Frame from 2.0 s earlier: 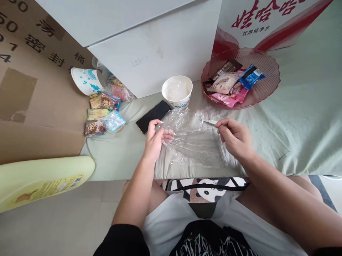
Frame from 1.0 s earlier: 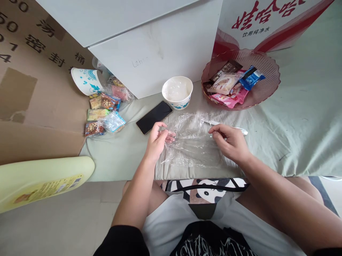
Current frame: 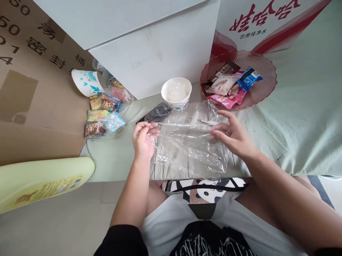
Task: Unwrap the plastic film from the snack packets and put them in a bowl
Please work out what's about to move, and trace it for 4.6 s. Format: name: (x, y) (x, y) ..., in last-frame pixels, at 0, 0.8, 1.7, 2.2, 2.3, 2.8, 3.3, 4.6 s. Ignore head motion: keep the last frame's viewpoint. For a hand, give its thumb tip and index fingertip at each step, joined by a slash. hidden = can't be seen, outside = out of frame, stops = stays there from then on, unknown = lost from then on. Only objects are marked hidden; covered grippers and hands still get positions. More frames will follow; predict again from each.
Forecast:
clear plastic film: (188, 138) (190, 137) (191, 135) (192, 135) (192, 135) (187, 141) (189, 148) (190, 154)
left hand: (150, 126)/(146, 127) (154, 126)/(151, 126) (161, 130)/(157, 122) (161, 128)/(159, 128) (160, 128)/(158, 128) (159, 129)/(157, 131) (166, 133)/(165, 135) (167, 132)/(166, 135)
right hand: (212, 130)/(213, 115) (222, 123)/(219, 117) (222, 123)/(219, 116) (228, 120)/(225, 120) (228, 121)/(224, 123) (214, 135)/(211, 138) (211, 136)/(209, 139) (206, 164)/(205, 162)

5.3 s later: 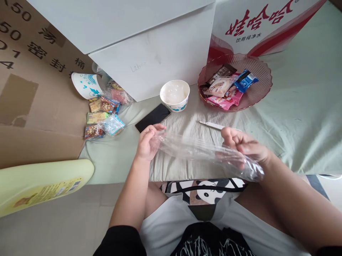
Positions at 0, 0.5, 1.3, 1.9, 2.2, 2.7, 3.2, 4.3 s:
clear plastic film: (206, 153) (185, 165) (184, 139) (184, 137) (189, 137) (185, 142) (187, 140) (188, 150)
left hand: (156, 130)/(153, 136) (173, 136)/(171, 140) (179, 136)/(175, 139) (176, 140)/(173, 129) (175, 136)/(176, 136) (166, 129)/(165, 132) (170, 137)/(165, 136) (187, 144)/(189, 140)
right hand: (239, 148)/(224, 142) (193, 172)/(181, 146) (200, 135)/(203, 122) (202, 137)/(198, 132) (206, 135)/(205, 137) (194, 146)/(200, 146) (206, 135)/(206, 137) (194, 152)/(194, 149)

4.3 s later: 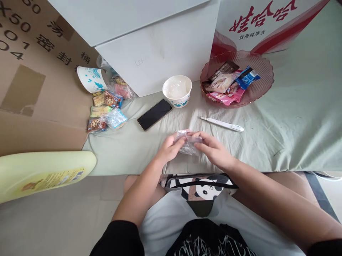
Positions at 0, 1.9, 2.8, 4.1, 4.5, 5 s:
white utility knife: (222, 124) (222, 124) (215, 118) (203, 125) (193, 130) (209, 120)
blue and tan snack packet bundle: (115, 119) (126, 125) (194, 132) (178, 126) (180, 121) (173, 120)
clear plastic film: hidden (126, 125) (195, 139) (180, 127) (181, 122) (173, 121)
left hand: (187, 138)/(190, 134) (135, 131)/(124, 119) (196, 166)/(195, 128) (181, 126)/(172, 116) (185, 126)/(175, 118) (166, 121)/(161, 117)
right hand: (193, 144)/(193, 142) (202, 135)/(201, 137) (212, 121)/(211, 120) (198, 128)/(194, 131) (198, 134)/(190, 127) (213, 124)/(210, 122)

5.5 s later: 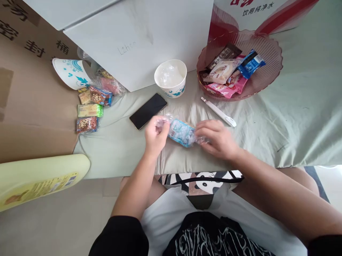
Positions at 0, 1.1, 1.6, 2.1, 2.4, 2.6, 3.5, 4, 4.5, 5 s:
blue and tan snack packet bundle: (181, 132) (188, 132) (186, 129) (186, 134) (190, 134) (191, 135) (202, 121) (238, 61) (220, 53) (220, 53)
clear plastic film: (180, 132) (188, 132) (186, 129) (181, 144) (187, 146) (187, 144) (182, 138) (183, 131) (189, 141) (186, 136)
left hand: (166, 122)/(164, 120) (176, 138)/(173, 135) (169, 132)/(167, 135) (163, 131)/(163, 128) (189, 144)/(185, 127) (181, 135)/(179, 134) (162, 120)/(156, 133) (165, 124)/(158, 133) (171, 127)/(164, 138) (158, 118)/(157, 129)
right hand: (199, 137)/(194, 136) (207, 126)/(206, 119) (211, 124)/(208, 120) (195, 142)/(186, 134) (195, 139)/(186, 135) (194, 141)/(193, 144) (201, 127)/(200, 126) (234, 71)/(241, 56) (207, 136)/(201, 115) (214, 116)/(220, 103)

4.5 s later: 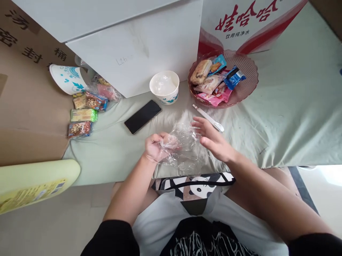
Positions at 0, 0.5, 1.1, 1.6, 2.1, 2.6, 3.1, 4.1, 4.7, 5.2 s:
clear plastic film: (181, 145) (179, 141) (178, 135) (180, 138) (178, 136) (173, 141) (168, 148) (166, 154) (178, 152) (174, 146)
left hand: (164, 132)/(157, 143) (152, 124)/(151, 134) (143, 125)/(147, 135) (150, 126)/(149, 137) (148, 129)/(149, 135) (130, 123)/(133, 125) (122, 125)/(129, 134) (124, 130)/(128, 150) (141, 128)/(151, 136) (136, 128)/(142, 131)
right hand: (196, 141)/(192, 121) (203, 122)/(208, 110) (211, 118)/(217, 103) (215, 123)/(212, 129) (214, 121)/(213, 114) (208, 124)/(206, 125) (204, 135)/(207, 141) (203, 134)/(205, 140) (202, 131)/(205, 137) (206, 127)/(207, 132)

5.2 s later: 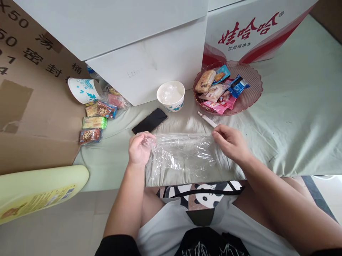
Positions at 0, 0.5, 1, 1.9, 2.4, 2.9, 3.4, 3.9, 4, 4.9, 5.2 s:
clear plastic film: (182, 153) (183, 150) (183, 154) (181, 174) (186, 171) (192, 183) (192, 151) (187, 149) (188, 149) (189, 155) (189, 152)
left hand: (145, 135)/(151, 138) (148, 136)/(153, 138) (149, 136)/(153, 140) (170, 161)/(181, 154) (164, 157)/(175, 152) (172, 150)/(181, 150) (158, 131)/(176, 126) (183, 141)/(183, 136) (182, 141)/(182, 137) (173, 134)/(181, 145) (181, 141)/(179, 146)
right hand: (212, 134)/(214, 139) (222, 128)/(222, 133) (218, 132)/(219, 137) (195, 161)/(188, 145) (205, 137)/(202, 138) (195, 146)/(189, 165) (192, 148)/(195, 153) (196, 146)/(189, 140) (197, 144)/(194, 145) (199, 147)/(196, 133) (196, 148)/(196, 131)

